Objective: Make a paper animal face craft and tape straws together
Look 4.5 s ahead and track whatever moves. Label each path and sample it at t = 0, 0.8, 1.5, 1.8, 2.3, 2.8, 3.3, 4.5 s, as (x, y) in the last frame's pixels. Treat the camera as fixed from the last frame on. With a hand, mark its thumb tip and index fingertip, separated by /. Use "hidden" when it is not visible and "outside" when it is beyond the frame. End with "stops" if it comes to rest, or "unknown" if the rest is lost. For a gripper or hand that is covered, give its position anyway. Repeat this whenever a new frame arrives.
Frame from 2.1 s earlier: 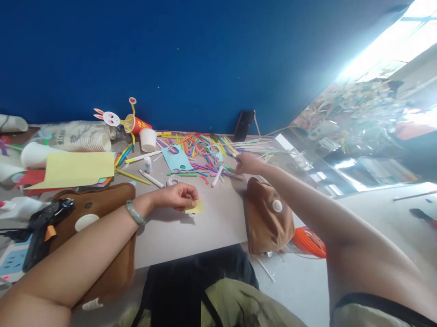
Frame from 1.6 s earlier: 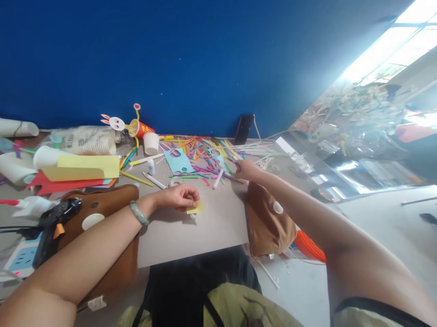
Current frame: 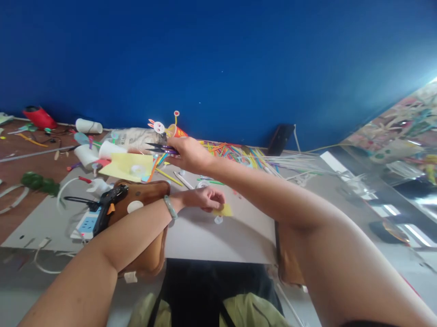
small yellow paper piece: (223, 211) (231, 186) (235, 185) (237, 185) (233, 175) (228, 168) (230, 172) (230, 173)
purple thread snips: (161, 149) (248, 172) (247, 176) (248, 177) (249, 172) (234, 181) stops
left hand: (225, 209)/(222, 207) (234, 184)/(227, 183) (240, 182)/(230, 184) (239, 186)/(231, 188) (235, 177)/(227, 181) (231, 170)/(224, 177) (231, 176)/(227, 180) (232, 176)/(228, 181)
right hand: (169, 159)/(171, 156) (238, 177)/(239, 180) (239, 180)/(241, 186) (241, 180)/(241, 186) (254, 173)/(243, 185) (239, 181)/(233, 194) (239, 181)/(235, 194) (238, 181)/(237, 195)

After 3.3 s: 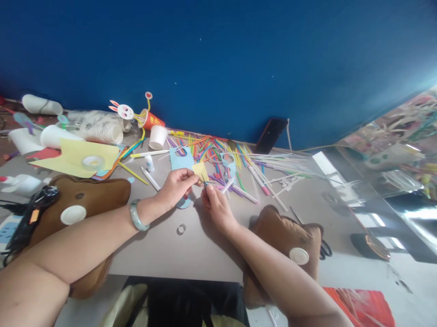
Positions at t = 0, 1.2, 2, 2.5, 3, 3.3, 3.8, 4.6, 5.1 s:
small yellow paper piece: (200, 172) (200, 172) (202, 177) (202, 178) (203, 180) (203, 180) (203, 181) (203, 183) (201, 185)
left hand: (200, 176)/(197, 181) (201, 177)/(196, 182) (201, 181)/(199, 186) (201, 179)/(198, 185) (200, 181)/(198, 187) (200, 180)/(197, 186) (201, 183)/(197, 188) (203, 185)/(197, 192) (203, 185)/(196, 192)

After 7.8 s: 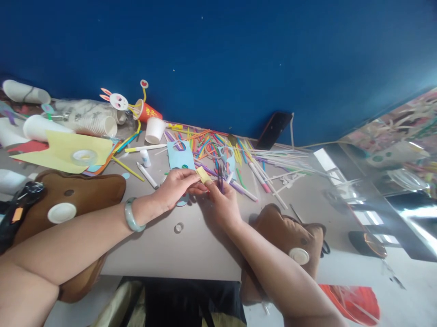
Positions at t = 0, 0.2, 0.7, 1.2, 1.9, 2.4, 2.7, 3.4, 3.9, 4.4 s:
small yellow paper piece: (203, 175) (202, 176) (200, 176) (200, 178) (208, 184) (208, 183) (206, 180) (201, 181) (207, 184) (204, 195)
left hand: (205, 176)/(204, 179) (206, 179)/(205, 180) (203, 174)/(201, 180) (203, 175)/(199, 183) (207, 180)/(206, 182) (206, 181)/(208, 180) (207, 184)/(205, 185) (204, 176)/(198, 185) (203, 182)/(199, 185) (207, 190)/(206, 192)
right hand: (208, 179)/(212, 192) (207, 180)/(211, 192) (207, 182)/(209, 188) (206, 184)/(208, 192) (211, 181)/(212, 195) (211, 185)/(215, 195) (210, 184)/(210, 193) (203, 187)/(207, 195) (214, 181)/(216, 187) (210, 183)/(213, 190)

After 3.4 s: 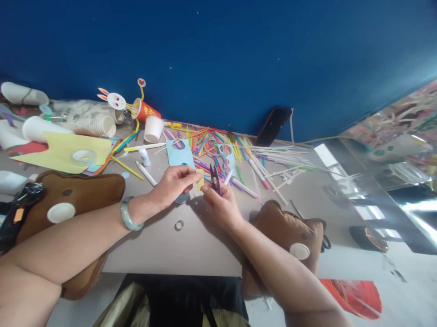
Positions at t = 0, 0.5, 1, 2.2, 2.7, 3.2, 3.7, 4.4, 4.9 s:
small yellow paper piece: (200, 179) (206, 181) (203, 193) (204, 175) (205, 176) (205, 177) (205, 183) stops
purple thread snips: (215, 179) (227, 173) (224, 174) (221, 176) (220, 176) (217, 177) (221, 174) (224, 174) (225, 174)
left hand: (203, 173)/(197, 183) (202, 179)/(198, 182) (207, 187)/(205, 190) (205, 179)/(200, 180) (207, 179)/(203, 180) (207, 180)/(204, 183) (209, 183)/(206, 186) (207, 187)/(202, 191) (208, 191)/(202, 192)
right hand: (202, 185)/(206, 193) (213, 179)/(215, 184) (209, 180)/(212, 188) (206, 182)/(210, 188) (205, 182)/(210, 190) (203, 183)/(208, 191) (207, 181)/(211, 184) (210, 180)/(214, 186) (212, 177)/(215, 187)

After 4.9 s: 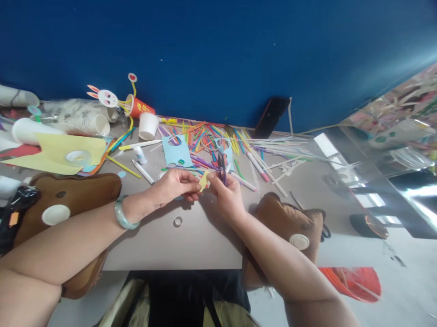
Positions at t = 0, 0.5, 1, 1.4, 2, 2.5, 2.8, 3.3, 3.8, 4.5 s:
small yellow paper piece: (204, 180) (204, 177) (204, 177) (200, 181) (200, 182) (195, 173) stops
purple thread snips: (222, 168) (220, 169) (218, 169) (216, 171) (215, 171) (208, 172) (201, 175) stops
left hand: (205, 186)/(199, 187) (204, 184)/(198, 184) (203, 182)/(201, 182) (201, 182)/(197, 186) (200, 183)/(196, 187) (197, 172)/(192, 177) stops
right hand: (209, 172)/(212, 182) (206, 177)/(210, 184) (205, 177)/(210, 186) (203, 179)/(208, 187) (202, 179)/(208, 187) (214, 172)/(201, 187) (205, 178)/(201, 196) stops

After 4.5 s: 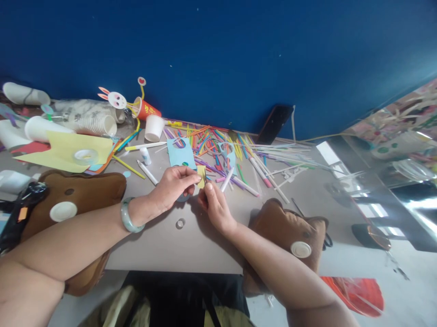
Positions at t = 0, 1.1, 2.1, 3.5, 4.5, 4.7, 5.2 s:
small yellow paper piece: (201, 176) (200, 176) (201, 177) (202, 180) (208, 213) (206, 212) (202, 191)
purple thread snips: (206, 180) (205, 180) (206, 179) (208, 179) (217, 186) (217, 185) (217, 180)
left hand: (204, 176)/(198, 181) (202, 176)/(197, 180) (203, 178)/(199, 182) (204, 180)/(200, 184) (214, 209)/(207, 218) (211, 206)/(206, 212) (203, 190)/(201, 193)
right hand: (208, 181)/(204, 198) (208, 181)/(204, 198) (209, 181)/(205, 197) (210, 180)/(208, 197) (214, 205)/(207, 201) (211, 200)/(208, 200) (206, 185)/(207, 188)

